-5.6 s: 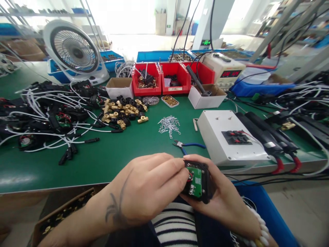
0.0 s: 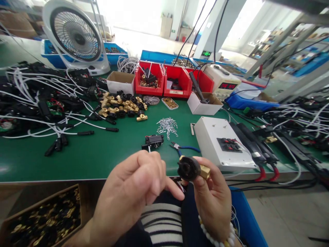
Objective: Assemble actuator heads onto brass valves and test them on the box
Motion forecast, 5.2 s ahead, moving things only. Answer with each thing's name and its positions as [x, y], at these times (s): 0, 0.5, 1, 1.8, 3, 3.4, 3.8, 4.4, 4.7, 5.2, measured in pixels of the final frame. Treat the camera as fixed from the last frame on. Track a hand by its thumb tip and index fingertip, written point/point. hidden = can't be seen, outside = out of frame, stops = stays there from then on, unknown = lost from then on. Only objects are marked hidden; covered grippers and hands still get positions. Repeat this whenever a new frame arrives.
brass valve with round black collar: [193, 169] [191, 171] [181, 176] [186, 175] [181, 189] [184, 188] [183, 181] [177, 189] [182, 183] [184, 178]
left hand: [156, 165]/[164, 199] [159, 163]/[143, 202] [156, 173]/[149, 208] [172, 177]/[180, 173] [171, 171]/[170, 179] [157, 150]/[157, 156] [169, 171]/[172, 171] [186, 192]/[190, 182] [192, 194]/[190, 166] [176, 174]/[186, 164]
right hand: [193, 174]/[195, 160] [190, 177]/[198, 163] [185, 180]/[186, 165] [186, 179]/[182, 164] [187, 178]/[175, 180] [191, 170]/[177, 180] [194, 174]/[179, 173] [185, 170]/[170, 169] [189, 167]/[175, 163] [192, 177]/[189, 180]

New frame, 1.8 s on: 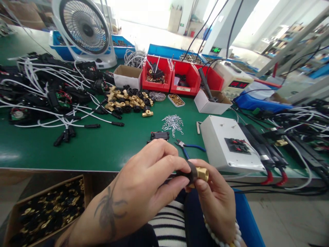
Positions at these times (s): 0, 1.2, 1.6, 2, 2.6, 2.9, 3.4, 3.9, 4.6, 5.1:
brass valve with round black collar: [195, 174] [189, 186] [192, 186] [192, 179] [186, 187] [190, 181] [193, 176] [185, 168] [183, 165] [178, 162]
left hand: [181, 174]/[190, 171] [180, 168]/[179, 176] [166, 146]/[166, 152] [178, 169]/[181, 168] [195, 190]/[201, 181] [201, 193]/[200, 165] [185, 171]/[196, 162] [186, 167]/[194, 162] [183, 165]/[186, 154] [189, 172]/[186, 147]
right hand: [195, 177]/[191, 162] [195, 177]/[182, 177] [199, 169]/[184, 178] [202, 173]/[187, 170] [194, 168]/[177, 167] [197, 165]/[183, 160] [201, 175]/[198, 178] [198, 169]/[195, 177] [197, 162]/[188, 168] [199, 157]/[193, 165]

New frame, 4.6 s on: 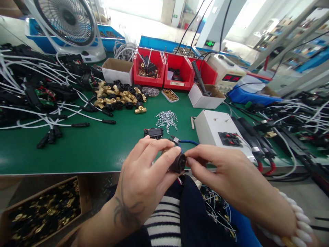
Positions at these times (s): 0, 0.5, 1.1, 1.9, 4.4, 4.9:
black actuator head with white cable: [153, 133] [153, 133] [153, 133] [159, 129] [176, 140] [148, 137]
brass valve with round black collar: [176, 161] [171, 158] [188, 165] [194, 176] [186, 160] [154, 146]
left hand: [176, 162]/[178, 150] [182, 169]/[178, 143] [175, 145]/[169, 129] [158, 125]/[158, 122] [185, 168]/[173, 137] [153, 149]/[143, 133]
right hand: [190, 158]/[182, 164] [192, 153]/[187, 161] [186, 177]/[182, 156] [191, 191]/[189, 162] unknown

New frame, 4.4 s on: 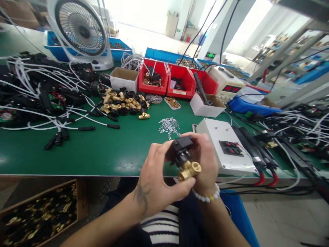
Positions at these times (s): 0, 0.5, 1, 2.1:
black actuator head with white cable: [179, 148] [150, 143] [150, 143] [153, 146]
brass valve with round black collar: [188, 168] [157, 153] [157, 153] [160, 157]
left hand: [187, 176]/[176, 144] [156, 155]/[146, 139] [156, 156]/[147, 139] [162, 159]/[154, 139]

